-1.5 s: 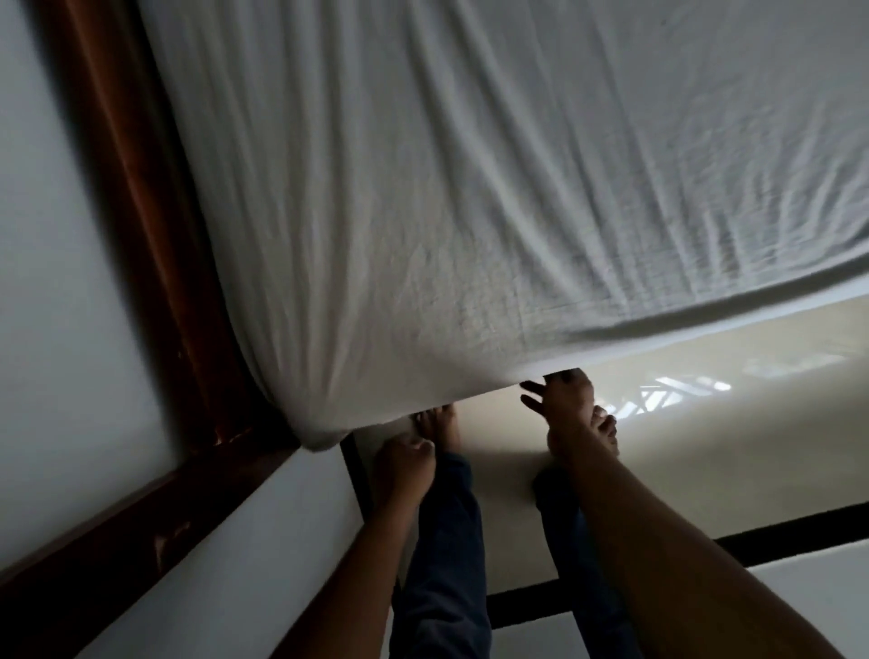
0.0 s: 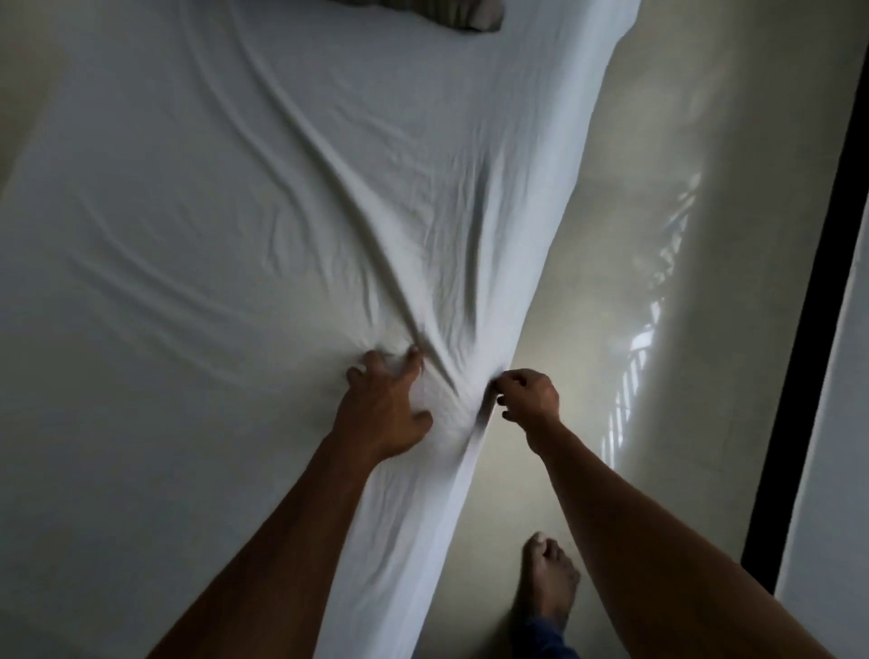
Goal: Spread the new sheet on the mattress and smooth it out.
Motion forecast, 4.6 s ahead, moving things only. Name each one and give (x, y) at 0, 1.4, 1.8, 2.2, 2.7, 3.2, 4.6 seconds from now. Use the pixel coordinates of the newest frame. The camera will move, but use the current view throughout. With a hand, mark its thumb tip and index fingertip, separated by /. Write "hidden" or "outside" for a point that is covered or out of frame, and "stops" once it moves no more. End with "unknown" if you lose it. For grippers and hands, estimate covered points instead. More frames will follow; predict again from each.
white bed sheet: (299, 285) (356, 85) (423, 37) outside outside (562, 17) (140, 540)
left hand: (428, 415)/(416, 348) (506, 74)/(512, 57) outside outside outside outside outside
right hand: (496, 381)/(493, 386) (599, 49)/(596, 76) outside outside outside outside outside

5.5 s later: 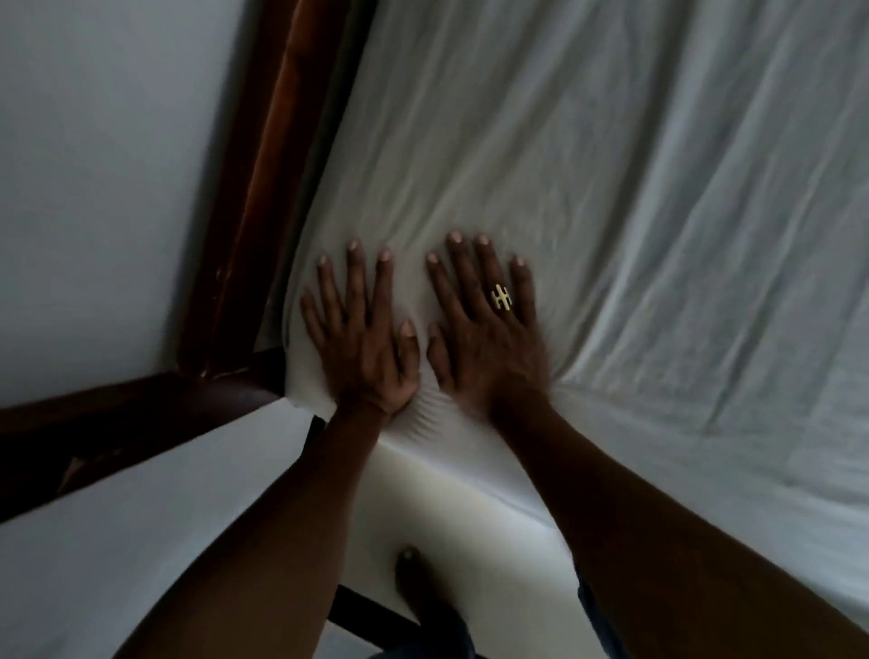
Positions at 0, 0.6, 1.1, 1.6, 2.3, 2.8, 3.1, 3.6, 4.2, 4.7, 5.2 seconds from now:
white bed sheet: (625, 245) (610, 284) (744, 300) (652, 313) (653, 334) (637, 317) (623, 335) (639, 314) (615, 312) (648, 332) (636, 334)
left hand: (410, 318)/(380, 258) (405, 321)/(382, 267) (411, 336)/(411, 292) (315, 450)/(297, 418) (289, 404)/(289, 407) (300, 392)/(307, 402) (311, 424)/(305, 400) (323, 393)/(329, 395) (320, 397)/(324, 381) (297, 406)/(310, 401) (304, 399)/(315, 393)
right hand: (438, 325)/(447, 253) (434, 327)/(442, 265) (397, 418)/(423, 337) (403, 399)/(415, 346) (379, 443)/(388, 392) (406, 455)/(390, 430) (387, 488)/(366, 468) (357, 510)/(345, 491) (338, 432)/(345, 393) (351, 435)/(371, 394) (344, 460)/(365, 414)

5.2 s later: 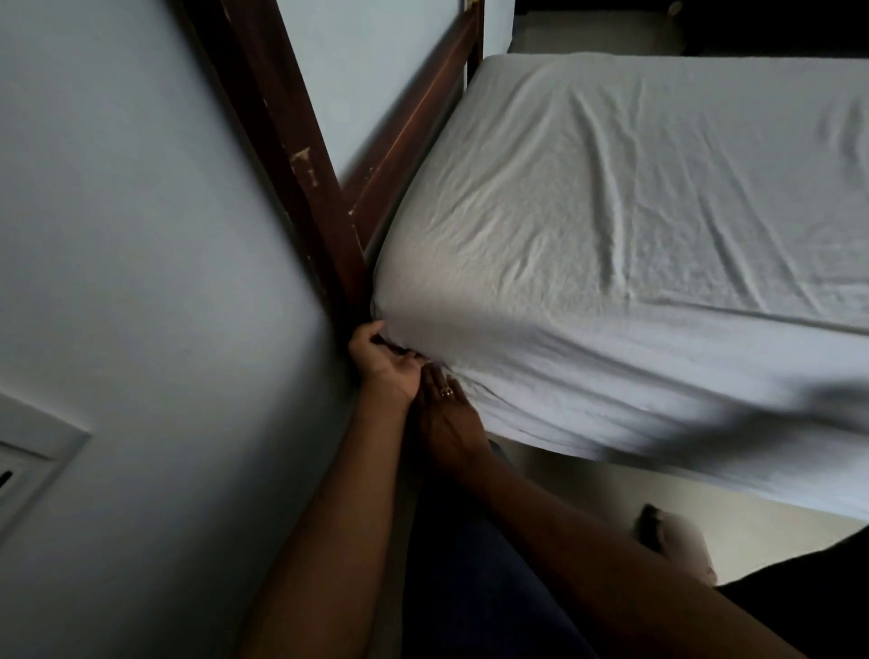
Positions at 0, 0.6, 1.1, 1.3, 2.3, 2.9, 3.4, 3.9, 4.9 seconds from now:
white bed sheet: (638, 245) (625, 238) (649, 245) (655, 250) (695, 247) (686, 253) (726, 254) (762, 262) (766, 280)
left hand: (387, 324)/(398, 315) (460, 409)/(463, 395) (475, 424)/(482, 385) (487, 416)/(493, 383) (490, 432)/(491, 380) (484, 410)/(481, 380) (555, 418)/(549, 414) (631, 449)/(631, 418) (672, 473)/(707, 413)
right hand: (411, 425)/(424, 395) (467, 446)/(469, 406) (475, 430)/(488, 396) (541, 438)/(545, 399) (523, 450)/(546, 391) (525, 441)/(557, 388) (569, 454)/(589, 417) (621, 451)/(643, 421) (716, 490)/(725, 432)

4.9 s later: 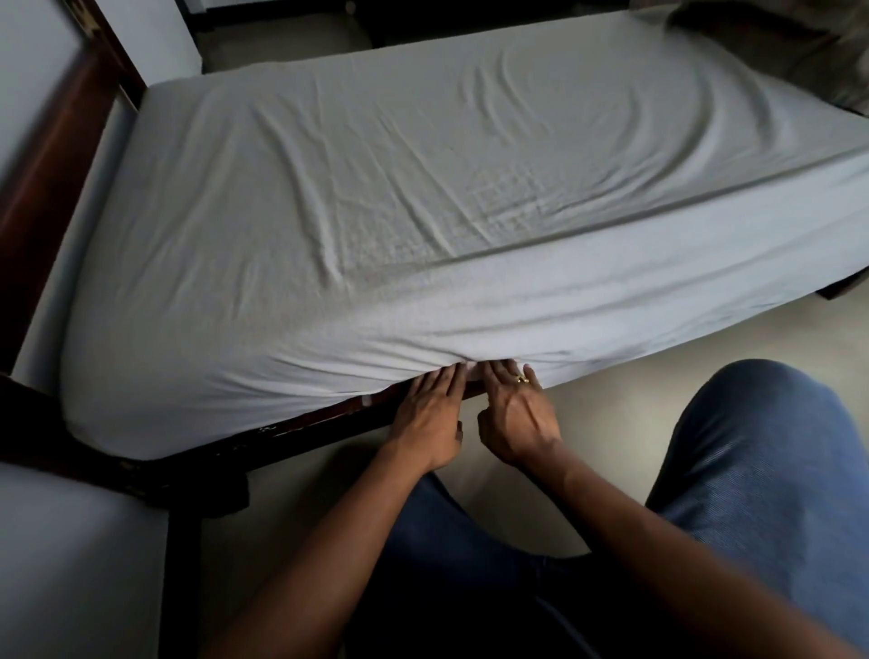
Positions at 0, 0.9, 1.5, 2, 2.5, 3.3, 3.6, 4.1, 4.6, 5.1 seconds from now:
white bed sheet: (448, 231) (473, 221) (487, 219) (496, 207) (511, 203) (492, 217) (490, 216) (467, 214) (455, 216) (493, 218)
left hand: (461, 417)/(462, 355) (512, 396)/(519, 342) (549, 394)/(536, 336) (553, 368)/(547, 348) (545, 366)/(535, 349) (510, 409)/(513, 355) (529, 401)/(526, 346) (434, 415)/(423, 392) (395, 446)/(372, 400) (534, 373)/(512, 383)
right hand: (491, 413)/(482, 362) (515, 393)/(510, 358) (559, 389)/(546, 350) (558, 383)/(554, 338) (585, 348)/(597, 281) (548, 386)/(545, 342) (553, 378)/(547, 363) (514, 396)/(505, 367) (462, 411)/(473, 394) (555, 378)/(559, 353)

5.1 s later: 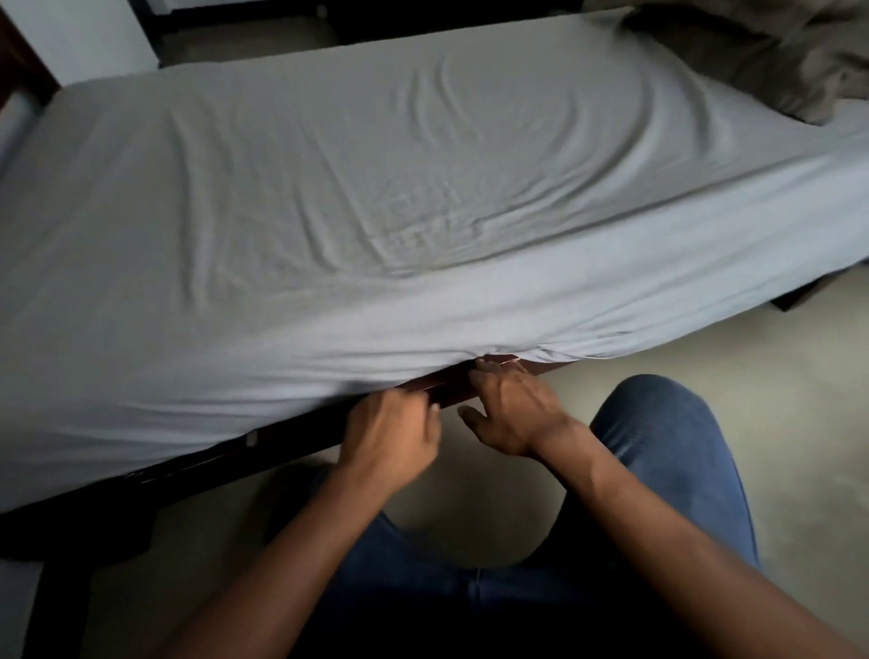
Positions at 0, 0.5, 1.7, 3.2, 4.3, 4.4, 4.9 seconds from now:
white bed sheet: (394, 231) (480, 207) (543, 190) (640, 129) (664, 106) (657, 119) (691, 140)
left hand: (433, 405)/(412, 414) (535, 415)/(536, 347) (625, 368)/(628, 316) (763, 195)/(770, 192) (778, 150)/(776, 124) (779, 147)/(776, 127) (765, 238)/(768, 200)
right hand: (464, 408)/(475, 379) (542, 392)/(543, 336) (619, 331)/(610, 301) (795, 214)/(777, 218) (795, 140)/(802, 118) (802, 137)/(805, 118) (813, 230)/(821, 183)

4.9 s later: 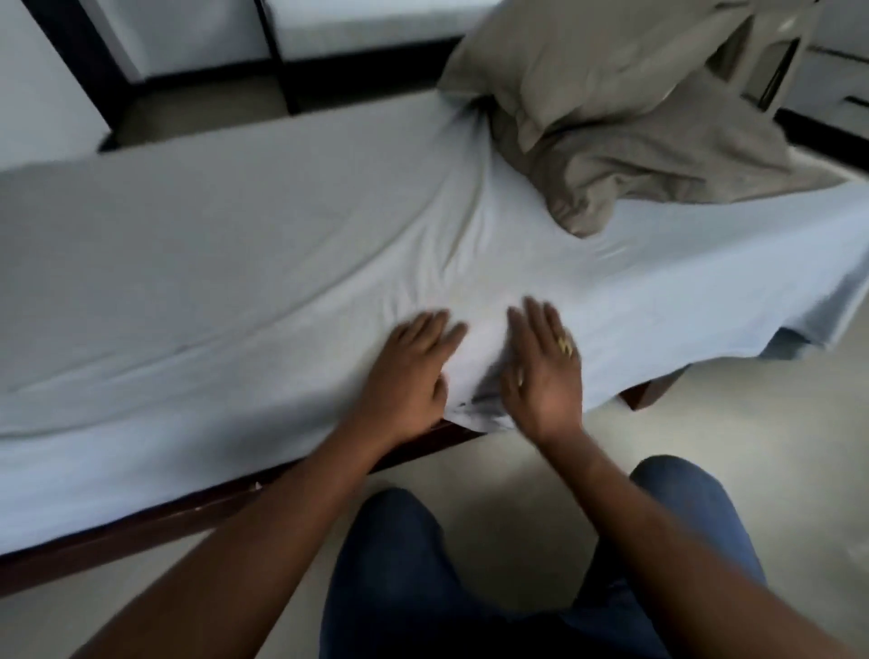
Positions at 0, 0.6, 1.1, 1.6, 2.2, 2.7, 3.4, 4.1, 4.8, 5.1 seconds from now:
white bed sheet: (353, 272) (380, 275) (378, 281) (371, 285) (392, 278) (413, 274) (448, 271) (498, 267) (511, 267) (521, 270)
left hand: (438, 381)/(459, 331) (457, 454)/(468, 400) (468, 452)/(475, 392) (506, 438)/(515, 374) (550, 428)/(556, 363) (557, 416)/(578, 363) (593, 408)/(603, 349) (662, 379)/(669, 321) (680, 373)/(687, 329) (701, 366)/(708, 313)
right hand: (512, 365)/(522, 312) (495, 450)/(474, 405) (469, 456)/(471, 391) (519, 448)/(522, 384) (560, 428)/(559, 373) (580, 418)/(573, 364) (622, 409)/(632, 354) (686, 387)/(681, 333) (720, 343)/(706, 311) (733, 369)/(723, 320)

